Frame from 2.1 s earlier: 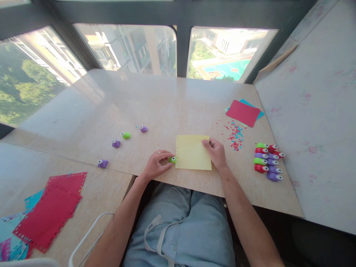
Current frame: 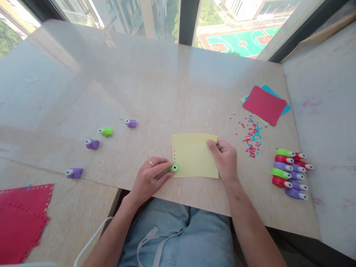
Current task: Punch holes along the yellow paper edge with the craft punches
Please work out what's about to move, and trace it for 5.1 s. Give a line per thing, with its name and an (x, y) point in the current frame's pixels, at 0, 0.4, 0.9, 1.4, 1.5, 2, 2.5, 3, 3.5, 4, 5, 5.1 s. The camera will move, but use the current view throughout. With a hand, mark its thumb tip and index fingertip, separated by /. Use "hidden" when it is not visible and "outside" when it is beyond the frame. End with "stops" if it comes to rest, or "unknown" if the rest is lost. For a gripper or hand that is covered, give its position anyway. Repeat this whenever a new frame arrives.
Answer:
left hand: (171, 172)/(174, 165) (172, 172)/(173, 163) (172, 172)/(175, 164) (172, 172)/(175, 164) (172, 171)/(175, 165) (173, 171)/(175, 164) (173, 171)/(174, 164) (173, 172)/(174, 164) (173, 172)/(174, 164) (174, 172)/(174, 163) (179, 167)/(165, 174) (180, 167)/(166, 174)
right hand: (209, 141)/(206, 145) (205, 151)/(206, 140) (204, 148)/(206, 141) stops

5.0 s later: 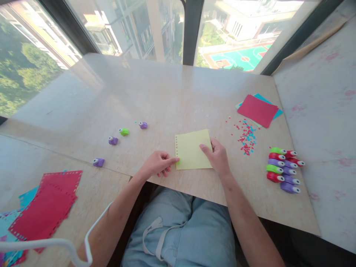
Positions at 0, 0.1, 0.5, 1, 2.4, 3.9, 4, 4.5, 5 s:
green craft punch: (177, 161) (178, 162) (178, 164) (177, 166) (178, 168) (174, 168) (173, 168) (166, 161) (138, 161)
left hand: (181, 158)/(169, 165) (181, 159)/(170, 165) (182, 159)/(171, 165) (182, 159)/(172, 165) (181, 161)/(172, 162) (178, 160)/(168, 162) (176, 159)/(166, 163) (173, 164)/(168, 154) (139, 154)/(139, 157)

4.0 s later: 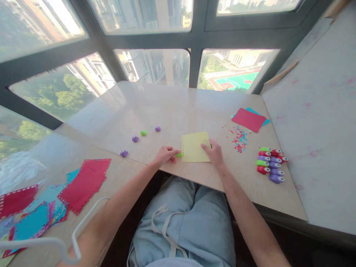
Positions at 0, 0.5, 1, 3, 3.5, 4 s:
yellow paper sheet: (196, 147) (196, 147) (195, 148) (208, 158) (207, 159) (209, 154)
green craft punch: (179, 155) (175, 150) (156, 146) (267, 179) (267, 173) (263, 175)
left hand: (182, 151)/(174, 154) (179, 155)/(176, 149) (156, 144)/(155, 148) (264, 180)/(262, 178) (268, 175)/(261, 174) (240, 166)/(235, 168)
right hand: (202, 144)/(202, 143) (203, 144)/(203, 143) (201, 145)/(202, 143) (221, 162)/(220, 159) (219, 163)/(217, 160) (221, 162)/(217, 163)

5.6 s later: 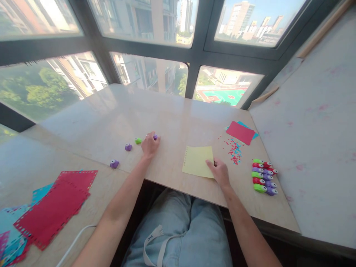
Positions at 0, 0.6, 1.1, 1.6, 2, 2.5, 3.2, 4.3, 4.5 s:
yellow paper sheet: (199, 161) (195, 158) (193, 156) (191, 149) (192, 146) stops
purple craft punch: (155, 138) (161, 143) (162, 143) (174, 153) (176, 153) stops
left hand: (159, 136)/(155, 133) (162, 145)/(162, 136) (163, 145)/(163, 139) (172, 155)/(175, 151) (173, 155)/(177, 150) (175, 156)/(178, 151) (175, 156)/(177, 150) (178, 156)/(178, 149) (177, 158)/(177, 151)
right hand: (207, 161)/(208, 164) (205, 156)/(206, 161) (203, 154)/(204, 158) (199, 146)/(199, 150) (200, 144)/(199, 148) stops

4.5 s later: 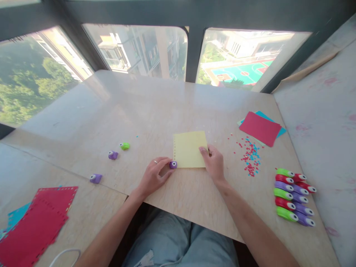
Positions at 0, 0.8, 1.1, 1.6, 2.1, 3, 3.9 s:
left hand: (172, 170)/(172, 161) (172, 168)/(173, 163) (172, 168)/(173, 162) (174, 163)/(166, 173) (178, 162)/(169, 173) (179, 162)/(172, 171) (179, 166)/(174, 159)

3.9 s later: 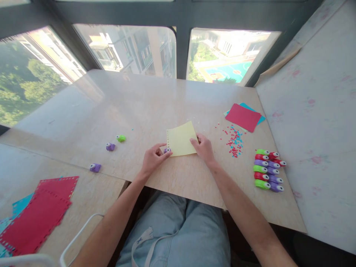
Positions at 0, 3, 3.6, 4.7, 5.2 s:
yellow paper sheet: (182, 139) (193, 160) (192, 160) (192, 161) (195, 161)
purple craft punch: (167, 151) hidden (254, 149) (250, 152) (250, 152)
left hand: (171, 152)/(167, 147) (255, 161)/(247, 157) (253, 149)/(253, 141) (131, 150)/(133, 146) (117, 149)/(106, 143)
right hand: (192, 140)/(191, 139) (208, 171)/(206, 172) (210, 174)/(206, 173) (205, 161)/(204, 157) (206, 162)/(209, 155)

